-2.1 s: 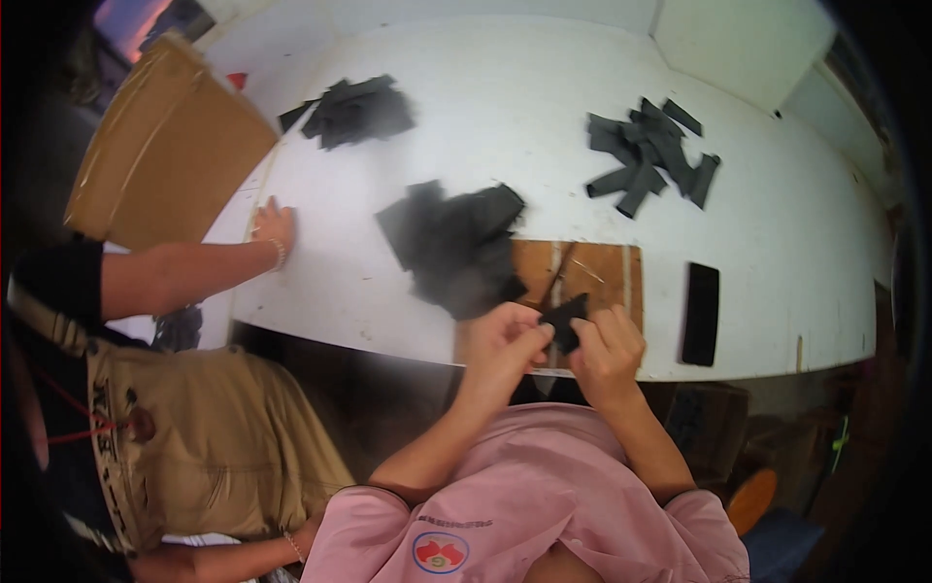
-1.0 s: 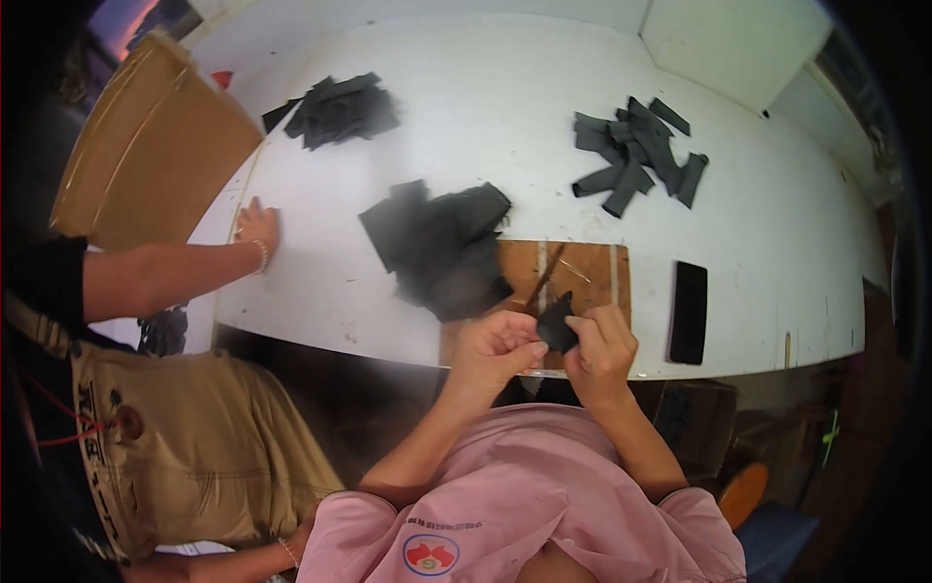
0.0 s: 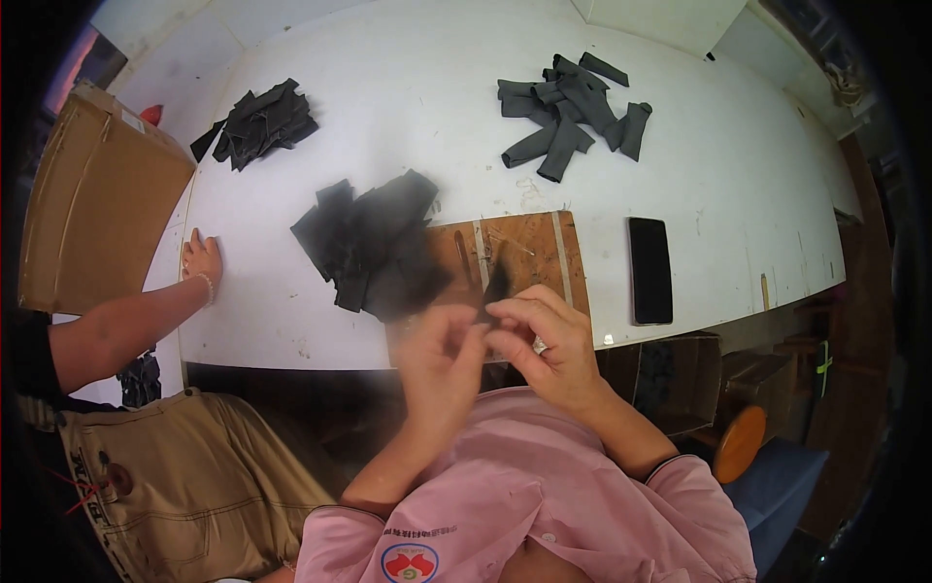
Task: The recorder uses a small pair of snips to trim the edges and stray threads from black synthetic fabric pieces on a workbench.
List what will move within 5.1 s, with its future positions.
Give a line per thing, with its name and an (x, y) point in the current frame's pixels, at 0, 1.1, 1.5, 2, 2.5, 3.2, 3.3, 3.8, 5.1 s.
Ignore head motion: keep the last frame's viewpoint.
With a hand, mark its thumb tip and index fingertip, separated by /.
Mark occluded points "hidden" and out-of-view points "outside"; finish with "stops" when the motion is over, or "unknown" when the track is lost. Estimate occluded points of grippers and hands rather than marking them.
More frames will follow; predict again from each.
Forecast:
black fabric sleeve piece: (494, 296) (470, 308) (484, 313) (497, 339) (471, 298) (467, 272) (484, 278) (472, 256) (448, 261)
left hand: (473, 325)/(471, 320) (464, 324)/(460, 300) (474, 324)/(458, 306) (493, 346)/(483, 317) (444, 289)/(437, 264) (444, 267)/(467, 230) (467, 277)/(465, 234) (459, 264)/(458, 241) (394, 240)/(419, 232)
right hand: (492, 343)/(497, 312) (487, 317)/(486, 323) (494, 313)/(503, 327) (514, 325)/(517, 330) (486, 268)/(502, 274) (474, 234)/(485, 259) (466, 238)/(479, 260) (481, 235)/(487, 235) (457, 287)/(487, 279)

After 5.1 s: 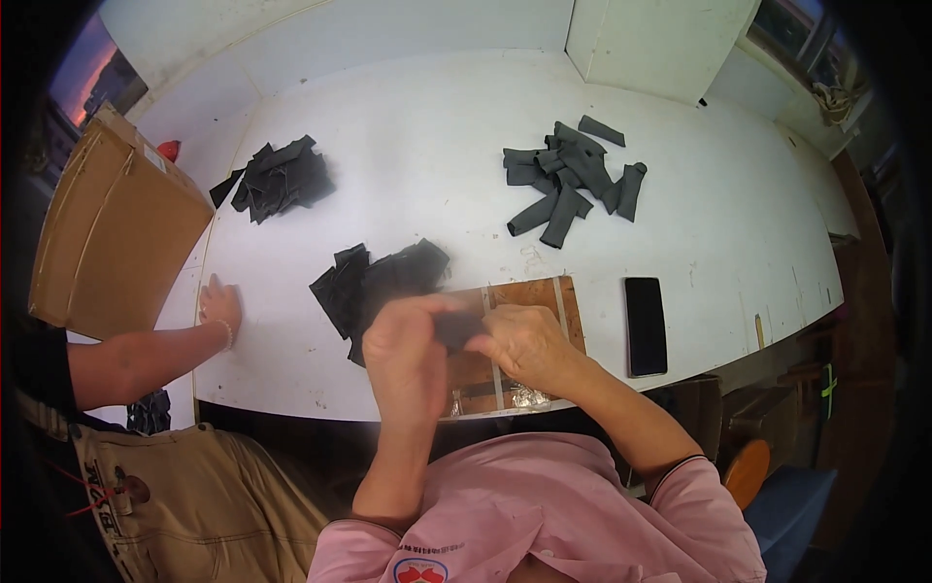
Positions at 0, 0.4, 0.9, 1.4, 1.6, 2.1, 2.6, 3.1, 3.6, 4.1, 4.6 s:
black fabric sleeve piece: (459, 328) (473, 307) (570, 180) stops
black fabric sleeve piece: hidden hidden hidden (326, 250) (325, 276) (367, 331) (486, 372) (500, 368) (501, 359) (497, 364) (475, 357)
left hand: (414, 314)/(434, 307) (404, 286)/(417, 289) (352, 249)/(341, 249) (292, 252)/(288, 242) (296, 281)/(296, 275) (337, 342)/(341, 328) (443, 378)/(441, 370) (490, 380)/(488, 387) (480, 380)/(485, 378) (476, 369)/(478, 370) (482, 379)/(478, 377)
right hand: (466, 351)/(493, 343) (483, 339)/(507, 339) (559, 291)/(541, 318) (486, 372)/(489, 385) (472, 384)/(477, 394) (449, 392)/(451, 395) (477, 373)/(488, 369) (512, 368)/(514, 365) (516, 365)/(520, 358) (513, 378)/(507, 357) (497, 376)/(495, 368)

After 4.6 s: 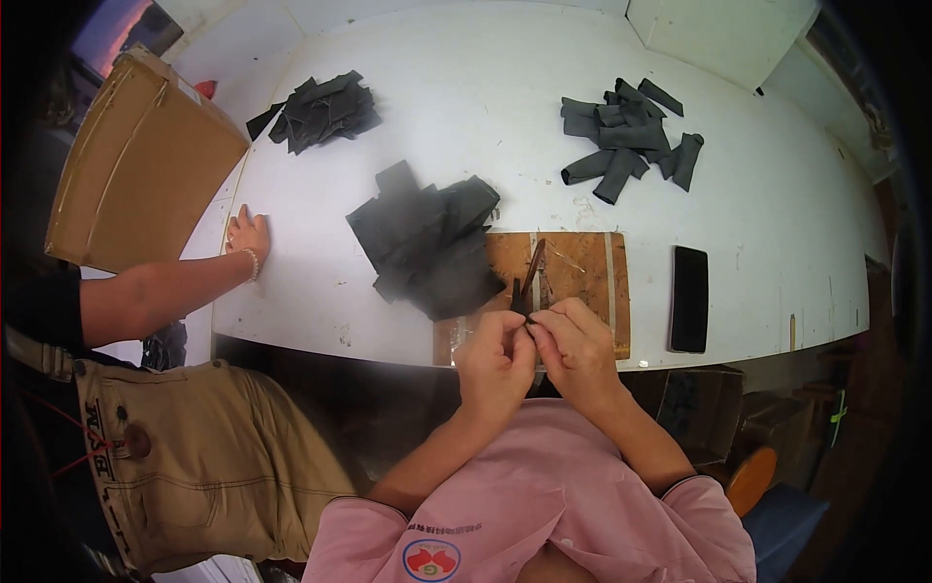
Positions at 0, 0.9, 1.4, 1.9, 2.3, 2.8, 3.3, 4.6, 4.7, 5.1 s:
black fabric sleeve piece: (521, 303) (521, 294) (567, 338) (551, 332) (540, 410) (530, 249) (533, 259) (541, 265) (538, 265) (522, 261)
left hand: (525, 328)/(522, 326) (505, 324)/(499, 307) (549, 379)/(554, 326) (535, 332)/(526, 320) (521, 408)/(530, 380) (486, 234)/(502, 216) (503, 230)/(512, 210) (517, 267)/(521, 247) (516, 270)/(515, 255) (511, 266)/(504, 257)
right hand: (543, 327)/(542, 317) (531, 321)/(539, 336) (571, 346)/(575, 349) (565, 330)/(566, 334) (559, 383)/(557, 388) (549, 229)/(549, 257) (557, 243)/(538, 249) (559, 241)/(559, 248) (548, 264)/(562, 254) (527, 289)/(551, 280)

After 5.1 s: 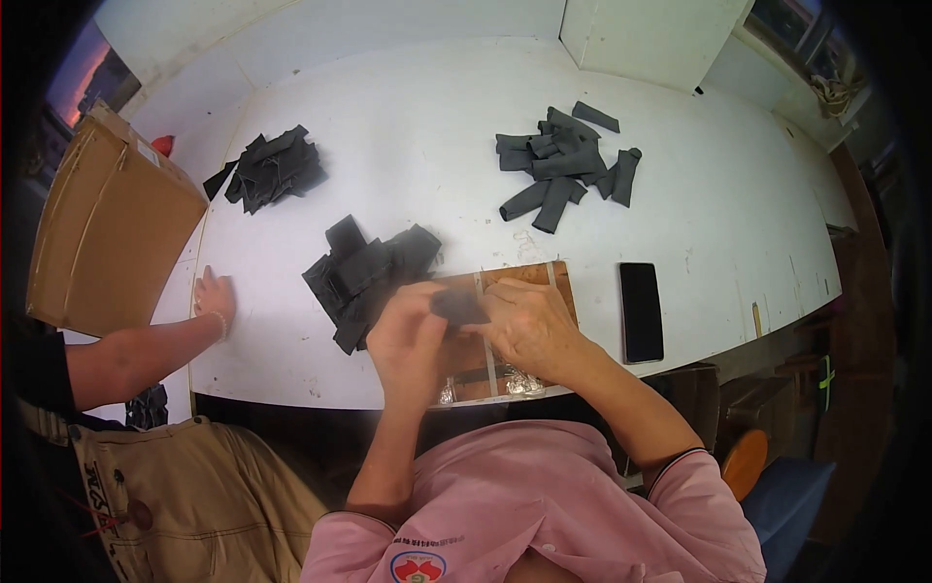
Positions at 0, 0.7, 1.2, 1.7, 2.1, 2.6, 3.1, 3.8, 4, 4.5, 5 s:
black fabric sleeve piece: (459, 306) (459, 311) (474, 307) (464, 314) (448, 312) (453, 315) (568, 141) (540, 189) stops
black fabric sleeve piece: hidden hidden hidden hidden hidden hidden (352, 251) (464, 398) (484, 396) (487, 395) (479, 333)
left hand: (448, 312)/(442, 305) (478, 318)/(479, 312) (491, 311)/(486, 301) (435, 305)/(446, 291) (407, 305)/(423, 298) (423, 295)/(437, 295) (334, 231)/(319, 241) (434, 392)/(423, 374) (433, 384)/(450, 354) (460, 389)/(462, 384) (473, 364)/(467, 368)
right hand: (470, 330)/(492, 318) (465, 329)/(479, 319) (472, 335)/(482, 326) (465, 338)/(490, 322) (461, 337)/(488, 328) (458, 339)/(490, 327) (538, 187)/(525, 235) (475, 389)/(485, 370) (495, 386)/(501, 376) (494, 387)/(497, 377) (477, 380)/(483, 351)

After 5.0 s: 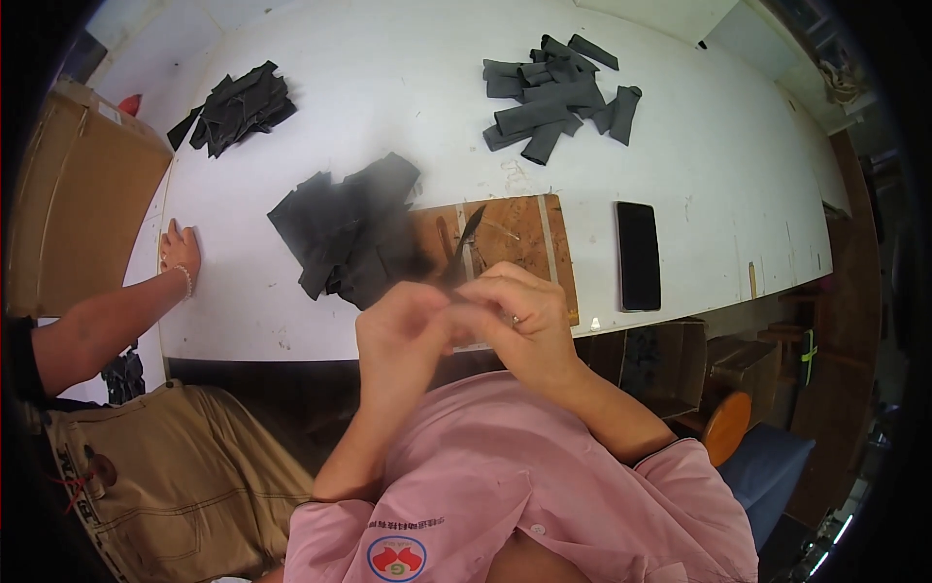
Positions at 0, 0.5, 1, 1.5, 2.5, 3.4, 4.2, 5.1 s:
black fabric sleeve piece: (460, 270) (453, 300) (463, 301) (462, 299) (435, 250) (440, 256) (433, 246) (463, 240)
left hand: (453, 307)/(446, 311) (442, 311)/(435, 285) (443, 326)/(440, 292) (459, 306)/(454, 290) (391, 234)/(428, 196) (423, 267)/(433, 225) (428, 256)/(416, 249) (459, 247)/(459, 216)
right hand: (458, 326)/(465, 291) (467, 300)/(464, 290) (471, 298)/(477, 318) (477, 301)/(484, 296) (446, 209)/(458, 242) (445, 215)/(453, 249) (444, 279)/(473, 253) (445, 267)/(462, 252)

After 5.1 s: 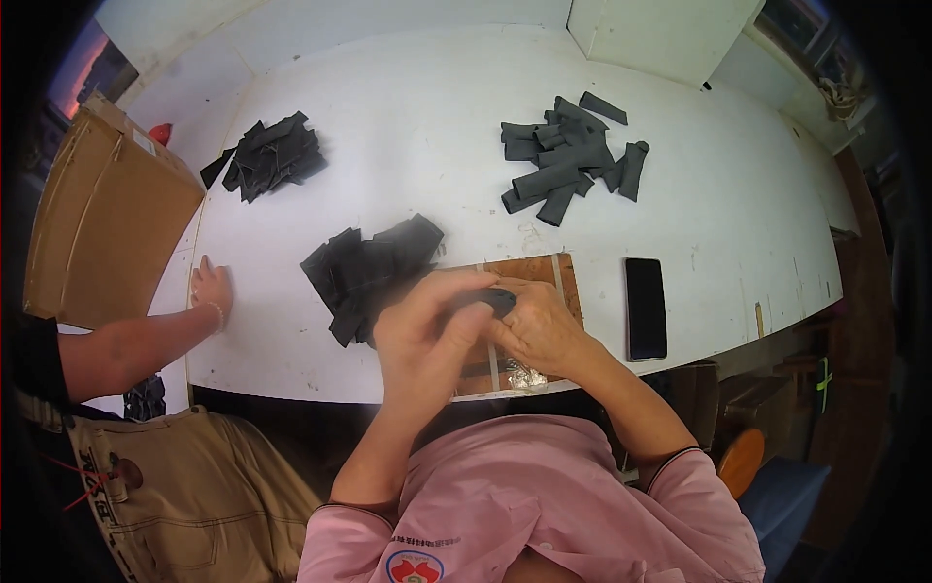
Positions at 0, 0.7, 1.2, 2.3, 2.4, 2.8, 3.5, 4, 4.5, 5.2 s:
black fabric sleeve piece: (484, 303) (465, 310) (582, 92) (567, 161) stops
black fabric sleeve piece: hidden hidden hidden (350, 264) (346, 262) (440, 339) (491, 351) (491, 348) (491, 343) (476, 345)
left hand: (480, 312)/(481, 286) (423, 304)/(428, 295) (331, 259)/(317, 255) (335, 262)/(334, 260) (313, 263)/(314, 259) (402, 345)/(402, 327) (456, 359)/(465, 364) (459, 360)/(461, 359) (463, 367)/(463, 367) (468, 364)/(461, 364)
right hand: (468, 327)/(483, 312) (462, 331)/(491, 326) (559, 151)/(533, 181) (491, 369)/(488, 370) (487, 372)/(485, 373) (450, 375)/(447, 356) (505, 356)/(501, 344) (506, 354)/(504, 341) (503, 353)/(502, 339) (476, 373)/(484, 354)

